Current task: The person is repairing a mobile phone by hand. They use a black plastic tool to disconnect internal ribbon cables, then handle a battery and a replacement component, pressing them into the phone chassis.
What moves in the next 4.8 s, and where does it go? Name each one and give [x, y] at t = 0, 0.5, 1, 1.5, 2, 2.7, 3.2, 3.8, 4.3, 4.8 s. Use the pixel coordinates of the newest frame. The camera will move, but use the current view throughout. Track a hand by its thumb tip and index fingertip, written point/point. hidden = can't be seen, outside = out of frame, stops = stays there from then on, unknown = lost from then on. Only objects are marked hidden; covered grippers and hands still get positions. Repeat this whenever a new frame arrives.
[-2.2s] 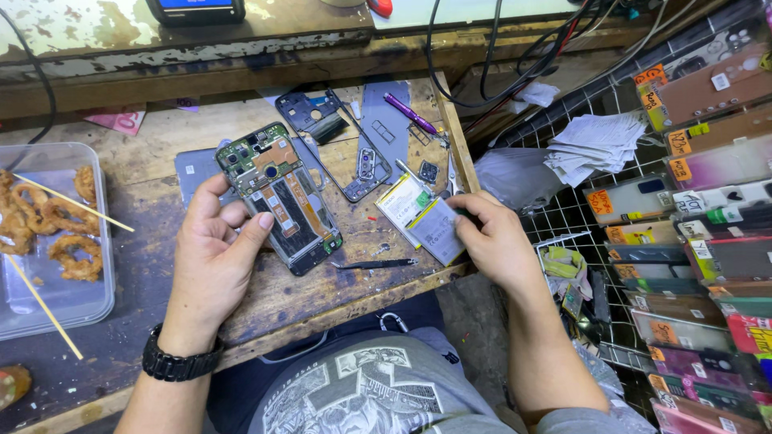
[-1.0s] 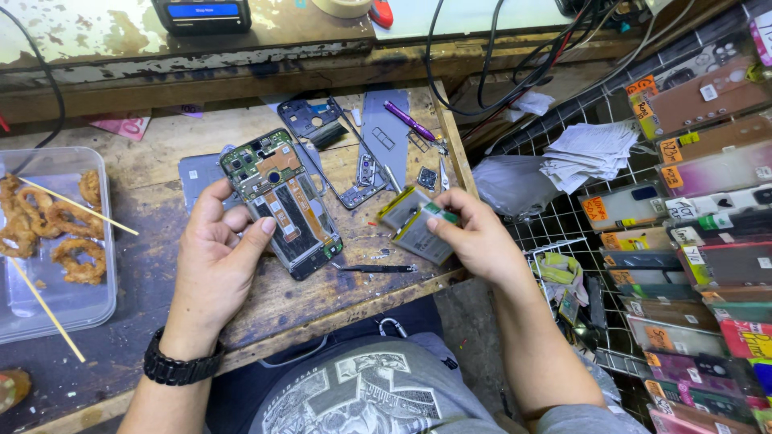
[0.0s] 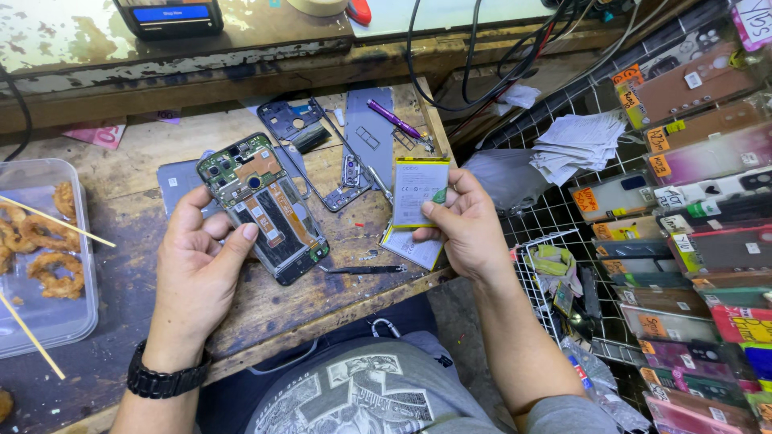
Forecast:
opened phone chassis: [263, 209] [264, 210] [261, 211] [255, 211] [256, 207] [255, 212] [258, 214] [253, 205] [253, 209] [247, 213]
yellow-edged battery with green sticker: [421, 193] [397, 209] [383, 215] [332, 224] [283, 229] [355, 246] [371, 257] [309, 236] [275, 231] [269, 236]
right hand: [425, 203]/[430, 176] [403, 218]/[404, 187] [392, 223]/[391, 195] [334, 232]/[342, 186] [293, 239]/[297, 186] [396, 236]/[302, 214] [418, 227]/[312, 241] [315, 241]/[312, 185] [300, 239]/[292, 181] [303, 252]/[281, 188]

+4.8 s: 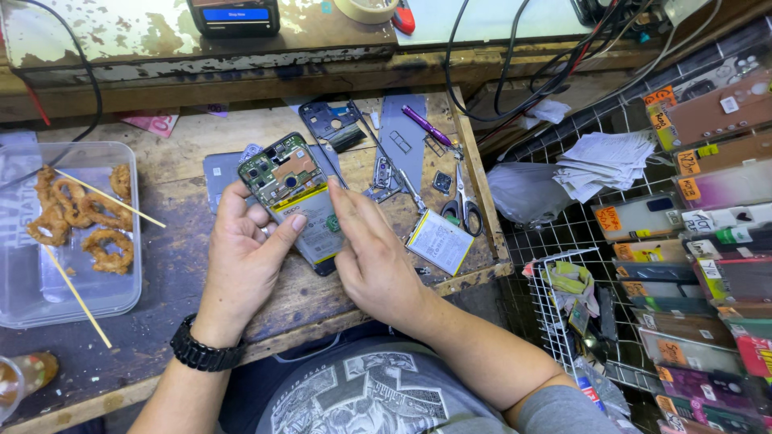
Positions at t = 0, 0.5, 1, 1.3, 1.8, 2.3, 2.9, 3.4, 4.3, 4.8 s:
opened phone chassis: [296, 201] [293, 200] [300, 209] [300, 210] [302, 214] [304, 218] stops
yellow-edged battery with green sticker: [314, 225] [314, 227] [314, 233] [313, 232] [314, 236] [314, 240] stops
left hand: [301, 220]/[276, 178] [291, 218]/[275, 178] [295, 220]/[279, 181] [295, 221]/[278, 180] [298, 224]/[283, 183] [302, 228]/[287, 185] [303, 229]/[289, 185] [304, 231]/[290, 186] [302, 230]/[289, 188] [307, 233]/[295, 189]
right hand: [346, 243]/[333, 179] [353, 237]/[339, 212] [340, 229]/[331, 211] [339, 228]/[333, 214] [342, 198]/[336, 168] [327, 188]/[318, 169] [332, 189]/[323, 169] [328, 190]/[319, 171] [327, 190]/[320, 166] [332, 194]/[319, 170]

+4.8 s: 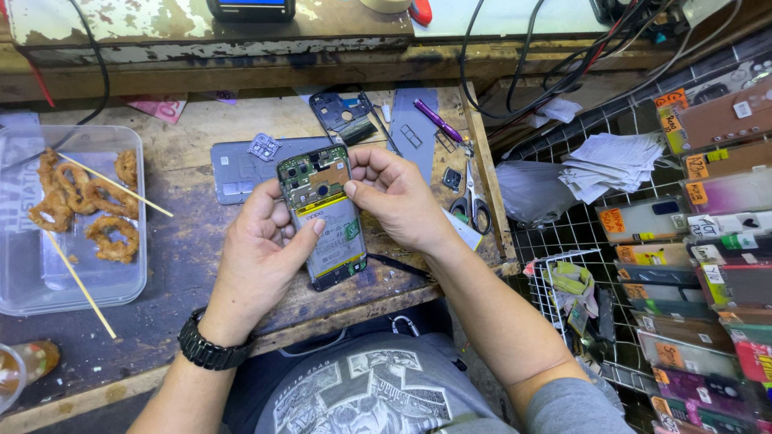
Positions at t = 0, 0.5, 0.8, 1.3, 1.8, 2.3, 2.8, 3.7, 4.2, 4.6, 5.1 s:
right hand: [348, 187]/[335, 162] [348, 189]/[339, 166] [348, 189]/[340, 164] [351, 189]/[339, 165] [349, 190]/[341, 167] [352, 200]/[350, 191] [349, 200]/[348, 193] [344, 194]/[344, 185] [345, 203]/[347, 194] [347, 201]/[346, 186] [346, 200]/[348, 193]

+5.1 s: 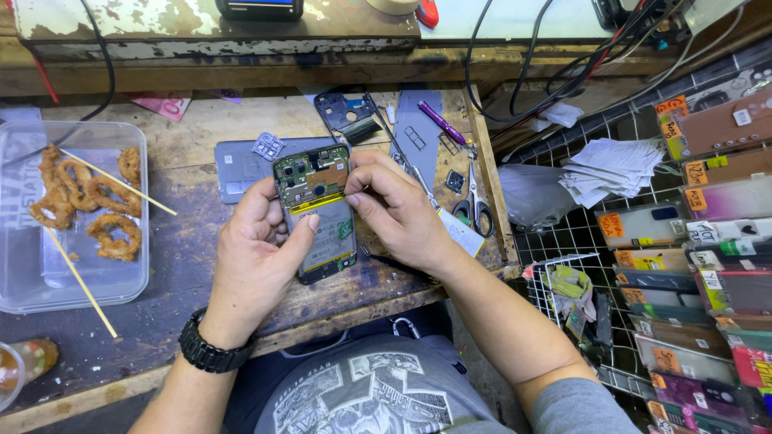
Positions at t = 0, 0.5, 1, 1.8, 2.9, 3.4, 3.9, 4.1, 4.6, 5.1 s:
opened phone chassis: [316, 213] [317, 212] [318, 213] [319, 218] [301, 214] [304, 221] [303, 222] [299, 218] [295, 210] [303, 201]
yellow-edged battery with green sticker: [322, 234] [325, 232] [325, 234] [325, 239] [306, 233] [308, 239] [306, 240] [305, 236] [303, 230] [306, 220]
left hand: [315, 220]/[303, 175] [316, 219]/[305, 174] [318, 220]/[307, 175] [318, 222]/[310, 180] [298, 211]/[288, 165] [301, 215]/[292, 172] [299, 218]/[290, 173] [298, 214]/[284, 168] [292, 208]/[277, 165] [295, 208]/[282, 170]
right hand: [350, 200]/[352, 192] [353, 196]/[355, 190] [348, 187]/[358, 161] [347, 189]/[358, 165] [325, 140]/[334, 85] unknown

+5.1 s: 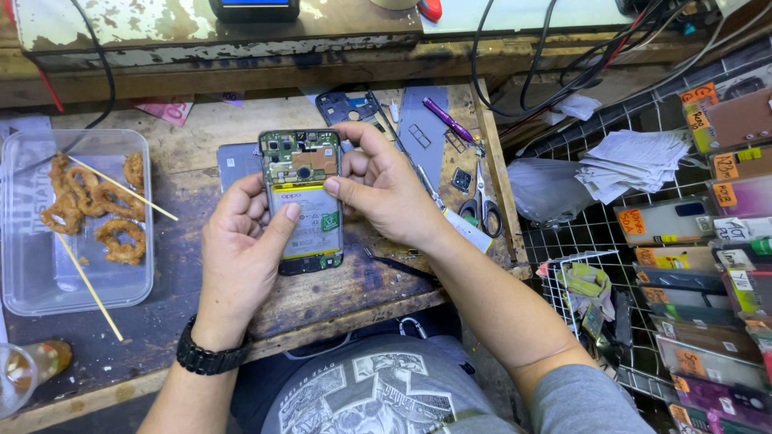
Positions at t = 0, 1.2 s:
right hand: [330, 184]/[326, 138] [334, 178]/[324, 154]

